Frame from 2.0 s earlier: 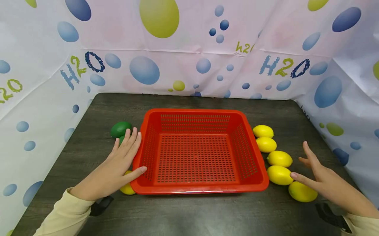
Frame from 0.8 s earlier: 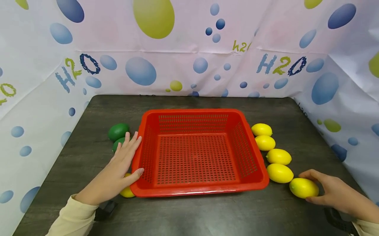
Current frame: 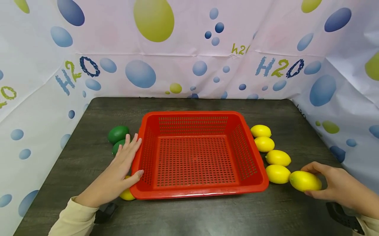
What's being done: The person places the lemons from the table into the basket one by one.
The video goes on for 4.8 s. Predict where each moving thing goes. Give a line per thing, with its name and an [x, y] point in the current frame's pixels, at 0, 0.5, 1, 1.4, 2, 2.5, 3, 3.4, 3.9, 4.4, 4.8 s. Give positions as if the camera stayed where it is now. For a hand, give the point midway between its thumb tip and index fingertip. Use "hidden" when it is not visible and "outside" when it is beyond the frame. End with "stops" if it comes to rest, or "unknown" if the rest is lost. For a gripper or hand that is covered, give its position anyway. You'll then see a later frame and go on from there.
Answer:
yellow lemon: [305, 181] [306, 174] [303, 163] [300, 157] [297, 152] [292, 144] [289, 140] [282, 137] [268, 133] [258, 132] [250, 131]
right hand: [303, 184] [302, 178] [301, 166] [298, 160] [295, 153] [290, 146] [289, 142] [281, 138] [267, 135] [257, 134] [249, 133]

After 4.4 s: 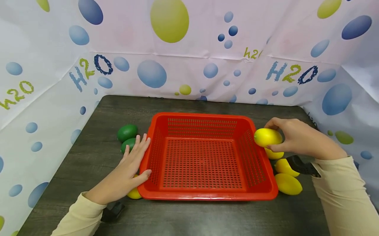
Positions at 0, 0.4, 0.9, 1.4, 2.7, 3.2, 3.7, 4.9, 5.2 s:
yellow lemon: [268, 138] [259, 136] [250, 137] [240, 136] [224, 132] [218, 131] [211, 131] [192, 133] [189, 134]
right hand: [267, 139] [258, 138] [249, 138] [238, 137] [222, 134] [217, 133] [209, 132] [192, 134] [190, 136]

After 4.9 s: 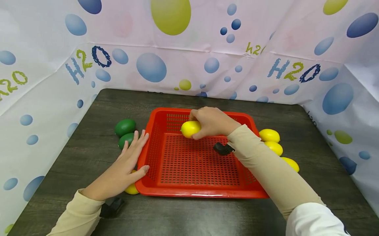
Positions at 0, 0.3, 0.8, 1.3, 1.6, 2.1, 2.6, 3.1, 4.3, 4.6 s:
yellow lemon: [191, 129] [189, 131] [185, 132] [179, 133] [177, 135] [174, 136] [172, 135] [169, 134] [172, 135] [170, 140]
right hand: [191, 131] [189, 133] [185, 134] [181, 135] [178, 136] [175, 137] [172, 136] [169, 134] [174, 132] [178, 129]

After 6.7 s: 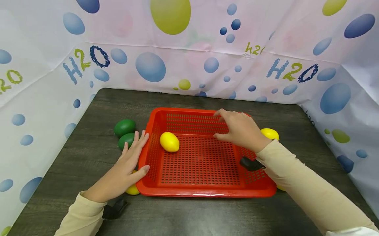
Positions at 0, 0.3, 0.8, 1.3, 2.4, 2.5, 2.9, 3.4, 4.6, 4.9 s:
right hand: [215, 127] [220, 127] [227, 129] [230, 133] [247, 130] [249, 130] [256, 130] [265, 133] [270, 144] [270, 146]

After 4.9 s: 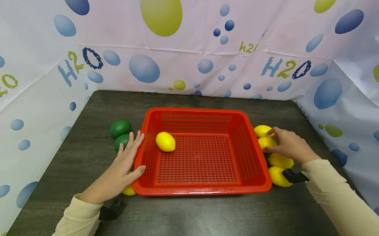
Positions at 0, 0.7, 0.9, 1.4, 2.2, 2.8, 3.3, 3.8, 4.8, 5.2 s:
yellow lemon: [267, 144] [267, 142] [267, 142] [268, 138] [271, 132] [272, 125] [268, 122] [260, 121] [243, 121] [237, 120]
right hand: [265, 143] [265, 143] [265, 143] [267, 141] [271, 134] [271, 127] [266, 123] [258, 121] [243, 120] [237, 120]

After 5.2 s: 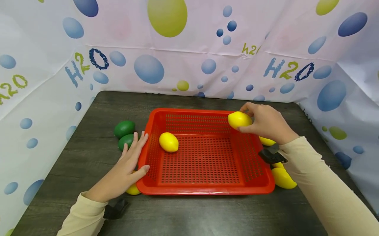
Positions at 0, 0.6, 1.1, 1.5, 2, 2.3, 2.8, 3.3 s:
yellow lemon: [240, 121] [229, 120] [223, 119] [216, 120] [210, 122] [209, 122] [205, 123] [200, 125]
right hand: [240, 121] [229, 120] [222, 120] [216, 121] [209, 123] [209, 123] [204, 124] [200, 126]

